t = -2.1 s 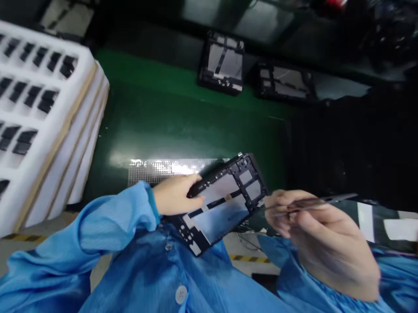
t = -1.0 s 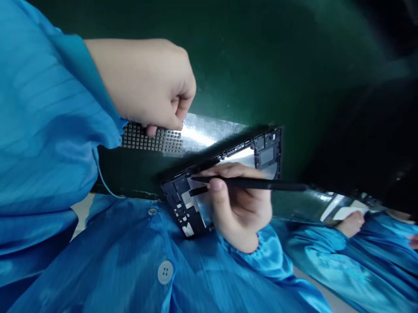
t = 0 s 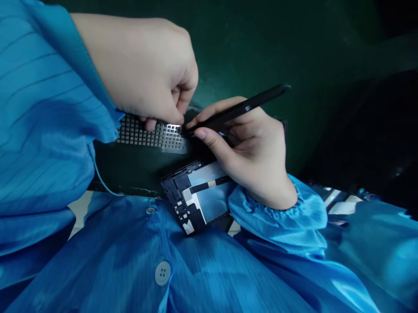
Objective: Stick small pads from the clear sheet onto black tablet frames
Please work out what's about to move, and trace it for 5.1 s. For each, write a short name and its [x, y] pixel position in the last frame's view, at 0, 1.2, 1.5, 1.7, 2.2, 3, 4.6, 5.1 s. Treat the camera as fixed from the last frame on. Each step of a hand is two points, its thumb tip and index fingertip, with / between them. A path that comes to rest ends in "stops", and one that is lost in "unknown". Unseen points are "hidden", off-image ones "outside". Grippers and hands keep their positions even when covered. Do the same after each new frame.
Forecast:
black tweezers: [236, 110] [239, 112] [235, 113] [345, 114] [329, 152] [321, 98] [378, 161] [336, 200]
black tablet frame: [219, 180] [219, 180] [219, 180] [219, 180] [219, 180] [219, 180] [219, 180] [217, 172]
left hand: [168, 115]/[166, 121] [173, 112]/[166, 117] [173, 109]/[165, 114] [180, 112]/[158, 108] [182, 113]/[159, 100] [176, 110]/[162, 109] unknown
right hand: [190, 130]/[195, 122] [193, 130]/[195, 124] [189, 137]/[195, 127] [291, 115]/[297, 118] [268, 145]/[277, 138] [267, 107]/[262, 116] [355, 158]/[338, 161] [298, 191]/[307, 190]

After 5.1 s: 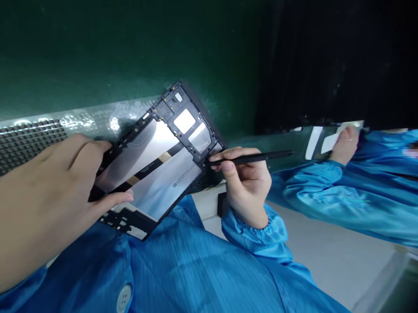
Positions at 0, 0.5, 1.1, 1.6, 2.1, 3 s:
black tweezers: [251, 158] [221, 195] hidden hidden [299, 202] outside
black tablet frame: [155, 169] [158, 164] outside outside stops
black tablet frame: hidden hidden hidden hidden [98, 206] [61, 206]
right hand: [220, 161]/[224, 157] [214, 195]/[209, 203] unknown

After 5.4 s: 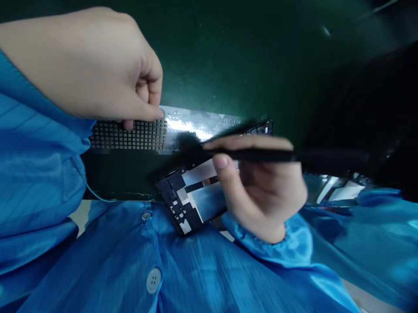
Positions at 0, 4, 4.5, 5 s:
black tweezers: [284, 156] [281, 103] [318, 123] [345, 100]
right hand: [204, 156]/[211, 142] [236, 114]/[242, 107] [270, 130]/[273, 126] [238, 127]/[245, 116]

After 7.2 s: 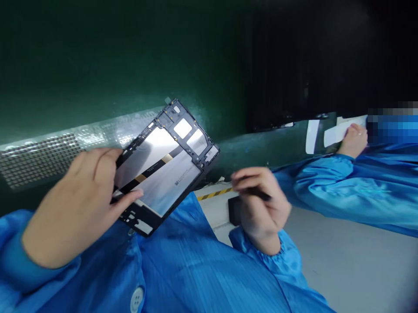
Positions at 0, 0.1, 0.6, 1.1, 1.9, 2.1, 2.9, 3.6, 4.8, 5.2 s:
black tweezers: [251, 191] [197, 227] hidden hidden hidden [74, 131] [113, 167] [61, 132] [100, 162] [64, 138]
black tablet frame: [163, 168] [173, 177] outside outside outside outside hidden hidden hidden hidden
left hand: [144, 192]/[127, 150] [154, 200]/[141, 161] [32, 84]/[34, 82] outside [89, 154]/[89, 144] [64, 155]/[54, 158] [60, 146]/[50, 144] [59, 142]/[55, 150] [44, 145]/[63, 149] [31, 145]/[54, 153]
right hand: [232, 186]/[225, 190] [193, 219]/[193, 210] outside unknown

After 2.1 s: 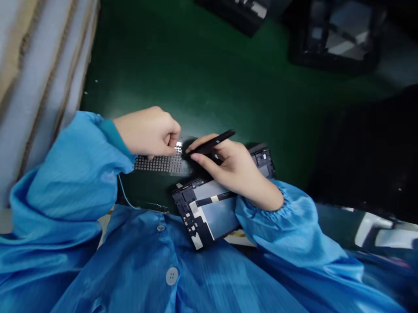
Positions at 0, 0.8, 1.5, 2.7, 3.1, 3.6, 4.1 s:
black tweezers: [210, 143] [247, 188] [213, 144] [250, 183] [210, 148] [306, 162] [299, 166]
left hand: [168, 149]/[166, 150] [187, 147]/[163, 137] [179, 142]/[162, 142] [187, 145]/[163, 143] [199, 148]/[165, 146] [175, 145]/[162, 140] [161, 146]/[162, 143]
right hand: [189, 154]/[186, 149] [219, 184]/[216, 175] [189, 156]/[189, 151] [207, 180]/[209, 170] [188, 161]/[184, 156] [272, 156]/[273, 155] [247, 164]/[250, 156]

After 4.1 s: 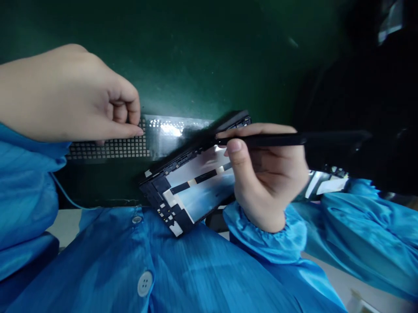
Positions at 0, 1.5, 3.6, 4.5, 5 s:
black tweezers: [291, 139] [294, 132] [274, 208] [267, 103] hidden
black tablet frame: [197, 175] [197, 175] [216, 172] hidden hidden
right hand: [227, 142]/[231, 131] [229, 137]/[229, 129] [262, 205]/[258, 211] unknown

